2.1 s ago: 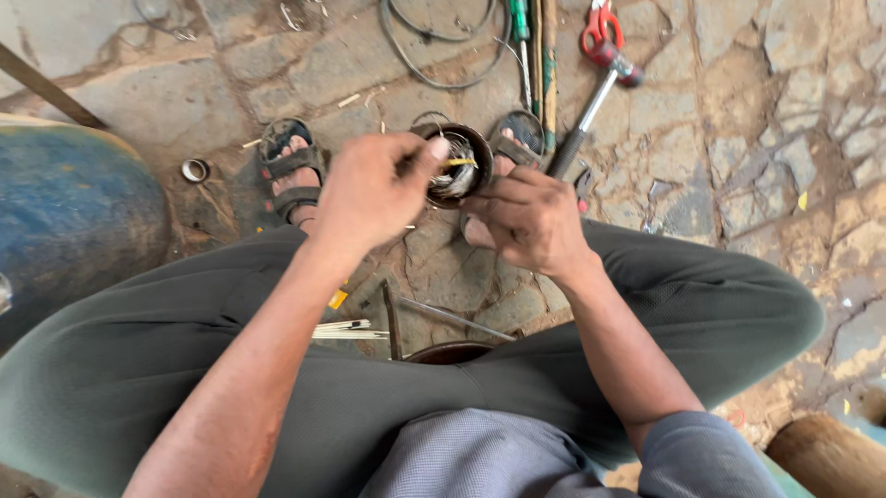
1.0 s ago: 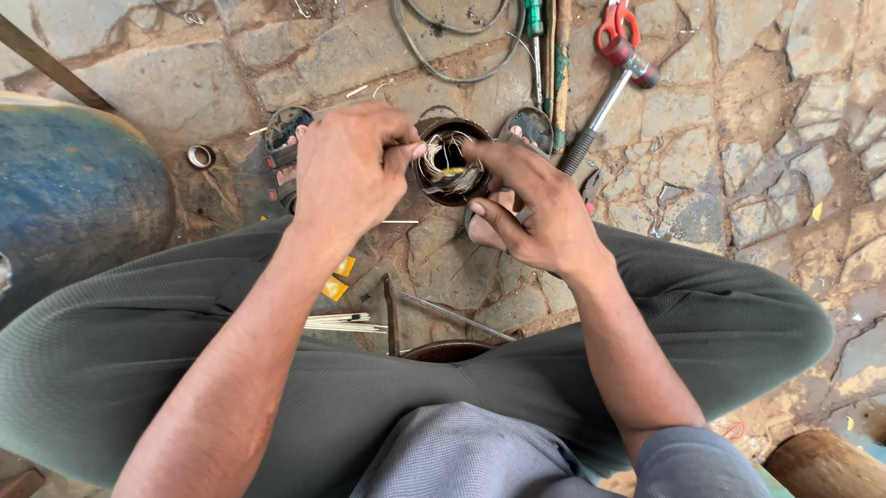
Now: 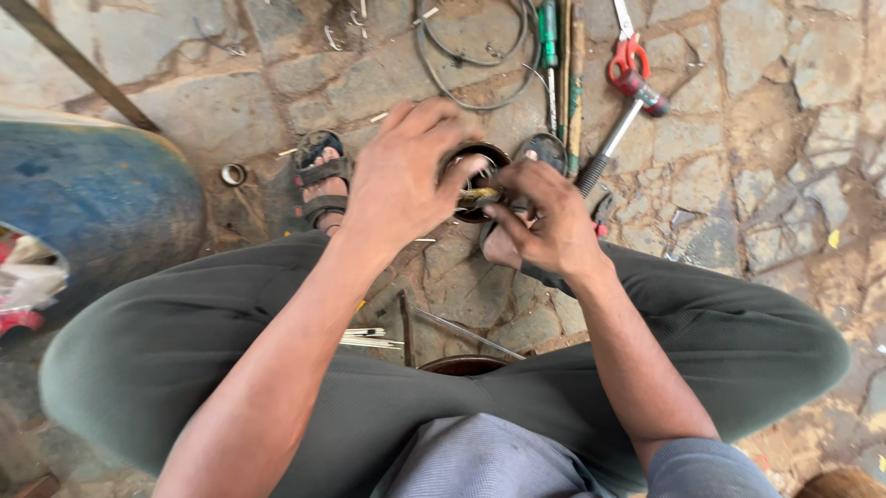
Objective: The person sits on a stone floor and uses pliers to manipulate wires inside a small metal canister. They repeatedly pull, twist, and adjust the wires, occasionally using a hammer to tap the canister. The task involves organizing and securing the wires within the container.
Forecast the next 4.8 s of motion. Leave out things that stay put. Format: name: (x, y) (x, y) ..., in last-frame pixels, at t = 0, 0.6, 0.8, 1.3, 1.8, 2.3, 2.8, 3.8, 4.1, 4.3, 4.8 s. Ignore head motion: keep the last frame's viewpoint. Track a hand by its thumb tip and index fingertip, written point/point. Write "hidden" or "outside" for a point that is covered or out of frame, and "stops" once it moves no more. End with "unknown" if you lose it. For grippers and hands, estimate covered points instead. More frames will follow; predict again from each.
metal canister with wire windings: (475, 180) (475, 180) (475, 180) (475, 180) (475, 180) (473, 185) (486, 172) (496, 169) stops
red and black pliers: (602, 214) (602, 214) (602, 214) (602, 214) (606, 219) (608, 222) (691, 94) (579, 116) (547, 142) (535, 143) (550, 139)
left hand: (475, 165)/(471, 143) (466, 172)/(467, 167) (473, 168)/(466, 164) (464, 151)/(458, 146) (464, 169)/(458, 158) (461, 197)/(441, 147) (480, 160)/(462, 134) (485, 163)/(477, 134) (482, 164)/(477, 131) (482, 174)/(477, 132) (486, 156)/(482, 130)
right hand: (494, 215)/(495, 181) (506, 227)/(506, 205) (503, 227)/(503, 202) (597, 145)/(594, 123) (573, 235)/(588, 232) (604, 209)/(621, 224) (675, 158)/(660, 130) (673, 114)/(649, 98) (637, 152)/(671, 151) (619, 144)/(660, 133) (638, 144)/(717, 128)

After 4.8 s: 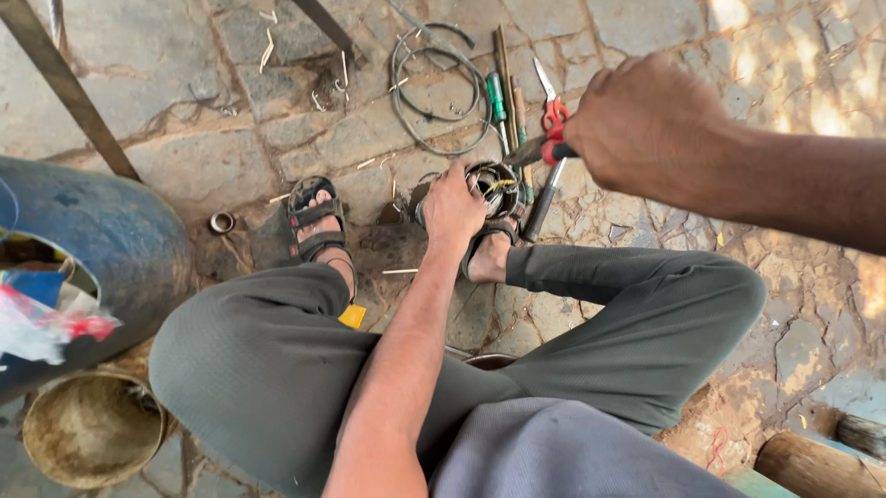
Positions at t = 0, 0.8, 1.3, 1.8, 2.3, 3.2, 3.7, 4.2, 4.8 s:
red and black pliers: (548, 145) (598, 195) (564, 223) (574, 235) stops
left hand: (473, 183)/(467, 163) (475, 174)/(475, 159) (472, 156)/(469, 141) (475, 163)/(464, 148) (459, 179)/(451, 172) (468, 169)/(456, 173) (480, 184)/(469, 178) (456, 168)/(454, 172) (458, 175)/(453, 164)
right hand: (610, 140)/(657, 124) (604, 206)/(617, 208) (552, 230)/(572, 231) (491, 226)/(493, 199) (498, 216)/(495, 204) (501, 195)/(499, 184) (492, 193)/(488, 177) (514, 193)/(510, 184) (492, 183)/(497, 176)

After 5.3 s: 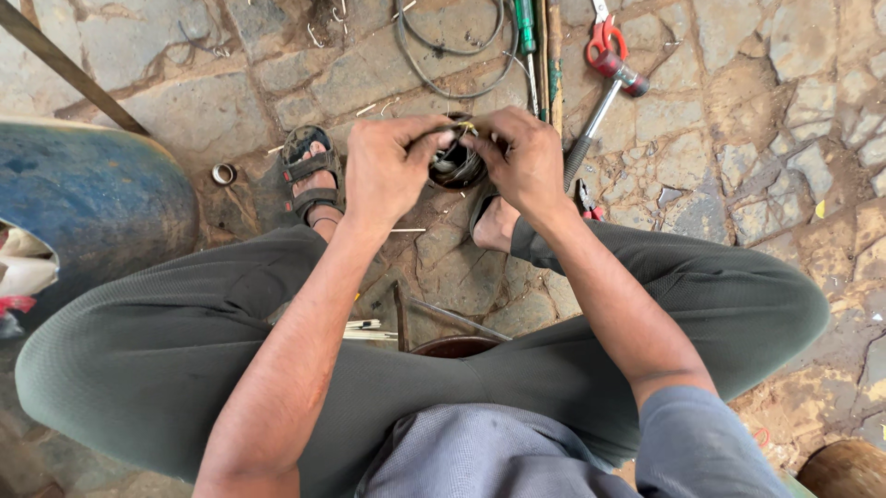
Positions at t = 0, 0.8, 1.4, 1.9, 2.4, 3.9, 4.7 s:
left hand: (443, 136)/(444, 119) (464, 159)/(406, 86) (459, 162)/(416, 92) (479, 205)/(436, 161) (472, 212)/(466, 171) (401, 137)/(407, 126) (435, 147)/(440, 124)
right hand: (466, 141)/(474, 125) (497, 133)/(502, 132) (486, 135)/(495, 139) (506, 188)/(500, 164) (489, 192)/(478, 162) (502, 133)/(501, 129) (476, 178)/(480, 170)

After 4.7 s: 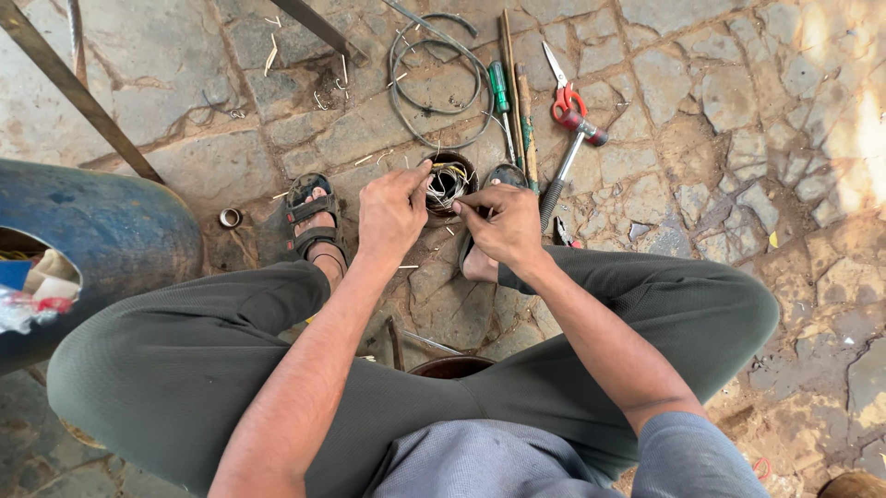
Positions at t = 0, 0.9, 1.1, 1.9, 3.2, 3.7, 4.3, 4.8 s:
left hand: (424, 181)/(428, 162) (431, 201)/(422, 166) (423, 259)/(417, 221) (478, 348)/(479, 319) (478, 323)/(474, 298) (468, 317)/(464, 293) (460, 309)/(457, 288) (467, 317)/(462, 295)
right hand: (460, 207)/(464, 201) (516, 207)/(515, 189) (508, 266)/(501, 247) (473, 301)/(443, 272) (462, 226)/(466, 216) (460, 229)/(465, 220) (491, 241)/(495, 217) (454, 231)/(458, 220)

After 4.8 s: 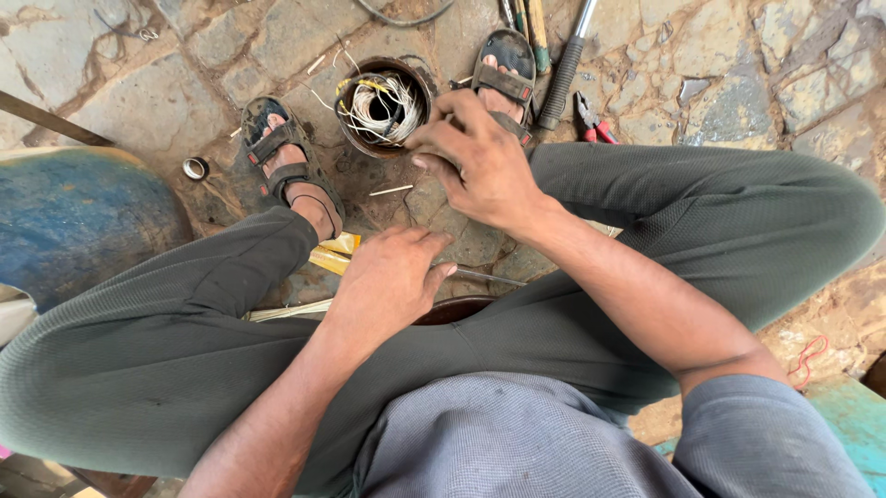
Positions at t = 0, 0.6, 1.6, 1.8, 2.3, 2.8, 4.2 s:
left hand: (451, 270)/(445, 240) (444, 260)/(435, 235) (411, 165)/(399, 130) (418, 166)/(400, 133) (420, 193)/(397, 135) (418, 209)/(398, 155) (372, 172)/(357, 173)
right hand: (420, 162)/(420, 147) (423, 165)/(420, 154) outside/(669, 8) outside (481, 72)/(495, 18) (513, 247)/(490, 212) (468, 265)/(462, 243)

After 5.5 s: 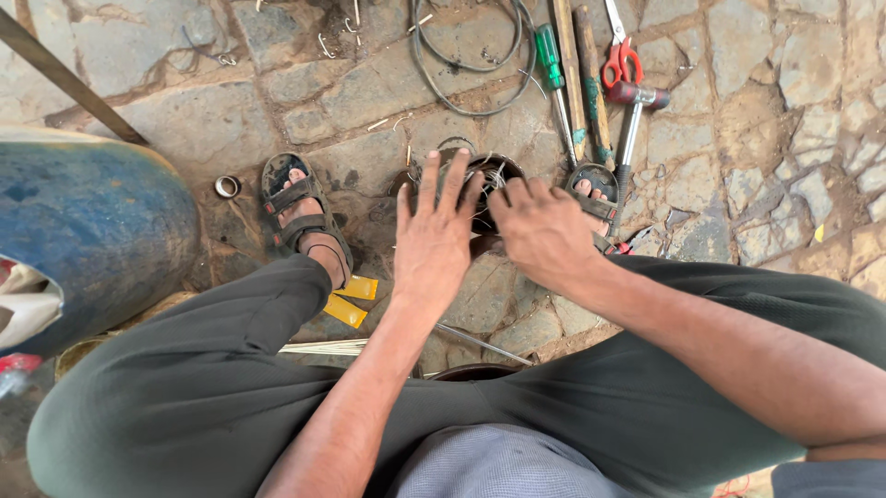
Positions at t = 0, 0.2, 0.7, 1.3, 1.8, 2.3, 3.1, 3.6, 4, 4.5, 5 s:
metal canister with wire windings: (483, 194) (483, 194) (483, 194) (483, 194) (483, 194) (483, 194) (483, 194) (484, 192) (493, 234) (496, 222) (482, 168)
left hand: (467, 226)/(477, 174) (475, 240)/(473, 185) (490, 197)/(496, 173) (480, 204)/(484, 184) (464, 197)/(459, 185) (466, 210)/(478, 195) (463, 199)/(450, 188) (415, 179)/(434, 214) (462, 191)/(504, 206) (515, 217)/(489, 204) (495, 189)/(447, 152)
right hand: (508, 217)/(508, 198) (499, 206)/(496, 182) (505, 188)/(512, 181) (501, 206)/(505, 162) (495, 219)/(499, 199) (497, 204)/(500, 199) (492, 209)/(504, 192) (484, 142)/(491, 138) (505, 174)/(514, 197) (474, 149)/(490, 155) (468, 226)/(486, 122)

